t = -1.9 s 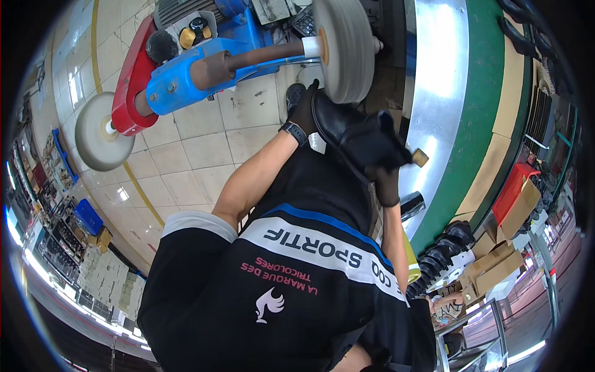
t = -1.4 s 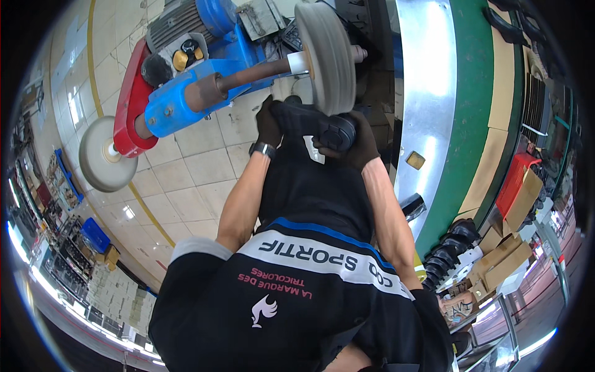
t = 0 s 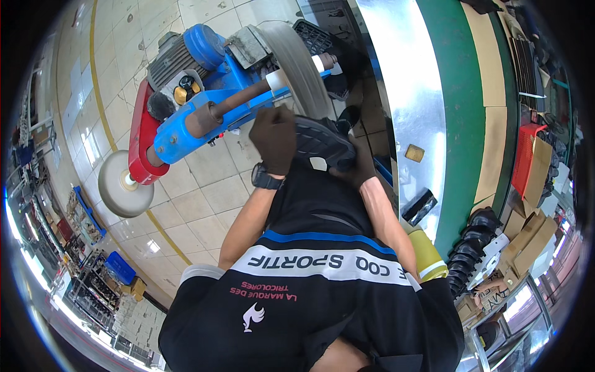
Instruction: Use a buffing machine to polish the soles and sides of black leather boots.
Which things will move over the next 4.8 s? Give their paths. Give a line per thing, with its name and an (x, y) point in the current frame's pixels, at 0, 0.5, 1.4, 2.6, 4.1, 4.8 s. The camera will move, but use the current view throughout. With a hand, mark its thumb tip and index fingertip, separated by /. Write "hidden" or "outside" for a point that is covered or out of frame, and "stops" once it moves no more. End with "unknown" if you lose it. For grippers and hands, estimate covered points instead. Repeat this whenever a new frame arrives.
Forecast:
black leather ankle boot: (321, 141) (333, 163) (321, 152) (332, 152) (465, 206) (502, 191)
left hand: (284, 109)/(285, 114) (387, 150)/(386, 147) (298, 122)/(310, 119) (318, 121)/(318, 109) (378, 153)/(385, 150) (519, 192)/(531, 193)
right hand: (352, 136)/(340, 137) (309, 163)/(313, 140) (318, 141)/(310, 144) (344, 163)/(327, 148) (437, 205)/(472, 192) (471, 200)/(471, 193)

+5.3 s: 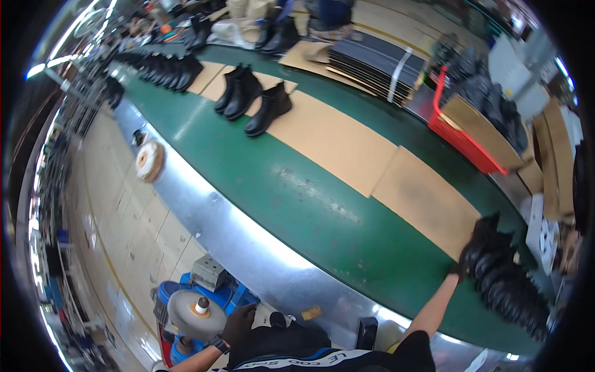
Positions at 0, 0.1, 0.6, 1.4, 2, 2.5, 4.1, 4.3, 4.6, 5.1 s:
black leather ankle boot: (270, 109) (270, 109) (270, 109) (270, 109) (270, 109) (270, 109) (260, 122) (222, 184) (214, 307) (267, 338)
black smartphone: (367, 333) (367, 333) (367, 323) (238, 330) (235, 332) (239, 329) hidden (360, 321) stops
left hand: (253, 312)/(253, 306) (257, 318)/(258, 314) (281, 329)/(284, 320) (258, 318)/(255, 310) (254, 317)/(251, 315) (256, 321)/(252, 316) (211, 324)/(216, 315) (222, 264)/(213, 245) (201, 280)/(207, 261) (241, 316)/(248, 313)
right hand: (455, 261)/(462, 263) (431, 265)/(435, 264) (367, 325)/(391, 318) (262, 328)/(261, 307) (251, 334)/(252, 313) (257, 329)/(258, 312) (270, 112)/(275, 111) (252, 165)/(261, 159) (261, 318)/(265, 303) (281, 346)/(281, 336)

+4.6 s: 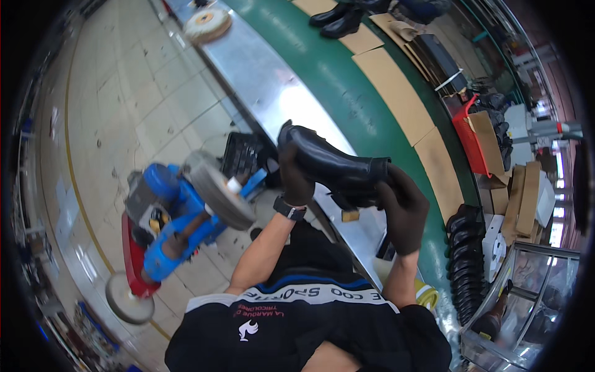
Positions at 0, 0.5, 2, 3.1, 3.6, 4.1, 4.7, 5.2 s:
black leather ankle boot: (335, 167) (298, 246) (290, 232) (259, 231) (268, 231) (284, 241) (279, 233) (278, 256)
left hand: (292, 144)/(302, 127) (258, 220)/(273, 216) (248, 213)/(266, 202) (225, 214)/(227, 218) (288, 199)/(285, 199) (256, 244)/(260, 236) (245, 223)/(256, 219) (248, 210)/(243, 208)
right hand: (386, 187)/(394, 173) (311, 258)/(306, 248) (302, 252)/(300, 228) (279, 220)/(277, 220) (269, 237)/(263, 231) (284, 233)/(276, 238) (282, 245)/(287, 222) (291, 258)/(284, 235)

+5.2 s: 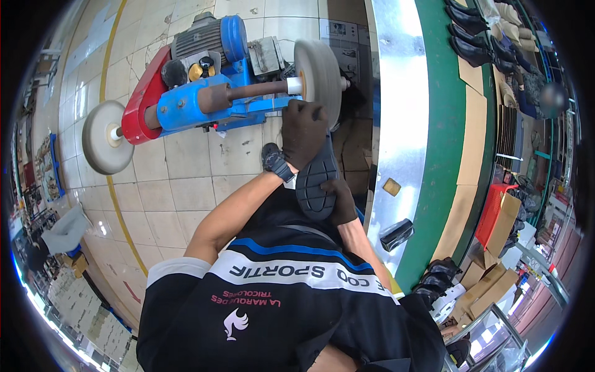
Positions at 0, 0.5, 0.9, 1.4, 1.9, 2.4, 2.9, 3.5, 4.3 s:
black leather ankle boot: (317, 177) (335, 164) (325, 165) (315, 161) (310, 156) (326, 141) (474, 240) (446, 245) (450, 261)
black leather ankle boot: (472, 52) (472, 52) (472, 52) (472, 52) (472, 52) (472, 52) (472, 52) (472, 52) (461, 58)
left hand: (322, 114)/(317, 110) (304, 136)/(312, 139) (309, 136)/(312, 125) (301, 125)/(308, 123) (276, 128)/(294, 132) (289, 135)/(288, 121) (430, 190)/(429, 194) (328, 141)/(323, 138) (383, 112)/(384, 97)
right hand: (325, 187)/(324, 163) (329, 192)/(310, 172) (347, 179)/(320, 156) (332, 166)/(346, 149) (329, 146)/(327, 138) (335, 125)/(321, 131) (419, 240)/(417, 227) (412, 230)/(411, 234) (474, 59)/(474, 61)

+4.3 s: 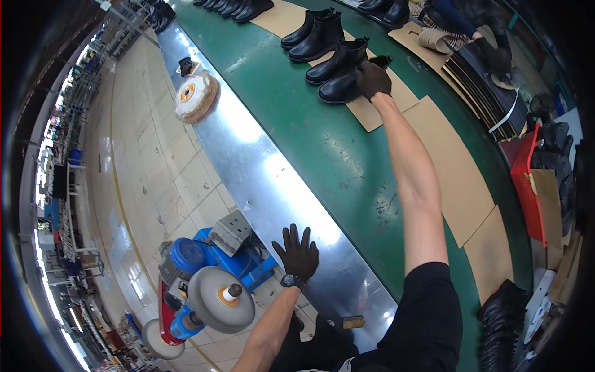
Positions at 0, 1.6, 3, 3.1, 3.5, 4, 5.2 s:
black leather ankle boot: (351, 84) (289, 323) (272, 319) (267, 317) (260, 330) (262, 336) (257, 341)
left hand: (314, 246)/(306, 231) (263, 283)/(278, 277) (253, 290)/(262, 287) (241, 303)/(247, 300) (239, 304)/(239, 305) (298, 325)/(296, 322) (248, 329)/(251, 325)
right hand: (357, 72)/(362, 71) (298, 332)/(299, 321) (286, 313)/(282, 310) (291, 301)/(288, 303) (291, 316)/(284, 318) (261, 335)/(265, 320) (269, 357)/(276, 329)

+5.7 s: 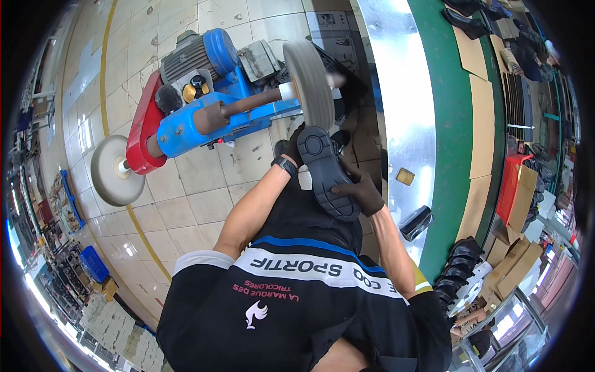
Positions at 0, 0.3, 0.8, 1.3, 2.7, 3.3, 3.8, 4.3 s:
black leather ankle boot: (327, 172) (329, 170) (326, 155) (338, 150) (442, 201) (476, 199) (473, 228) (472, 237)
left hand: (309, 132)/(318, 133) (299, 119)/(320, 124) (304, 140)/(310, 127) (315, 133)/(321, 121) (404, 153)/(423, 149) (485, 168)/(491, 177) (433, 208)/(442, 211) (388, 148)/(390, 147)
right hand: (335, 193)/(338, 159) (334, 190)/(329, 166) (344, 160)/(319, 154) (360, 157)/(330, 150) (426, 226)/(452, 216) (468, 236)/(460, 218) (459, 241)/(457, 243) (441, 229)/(438, 232)

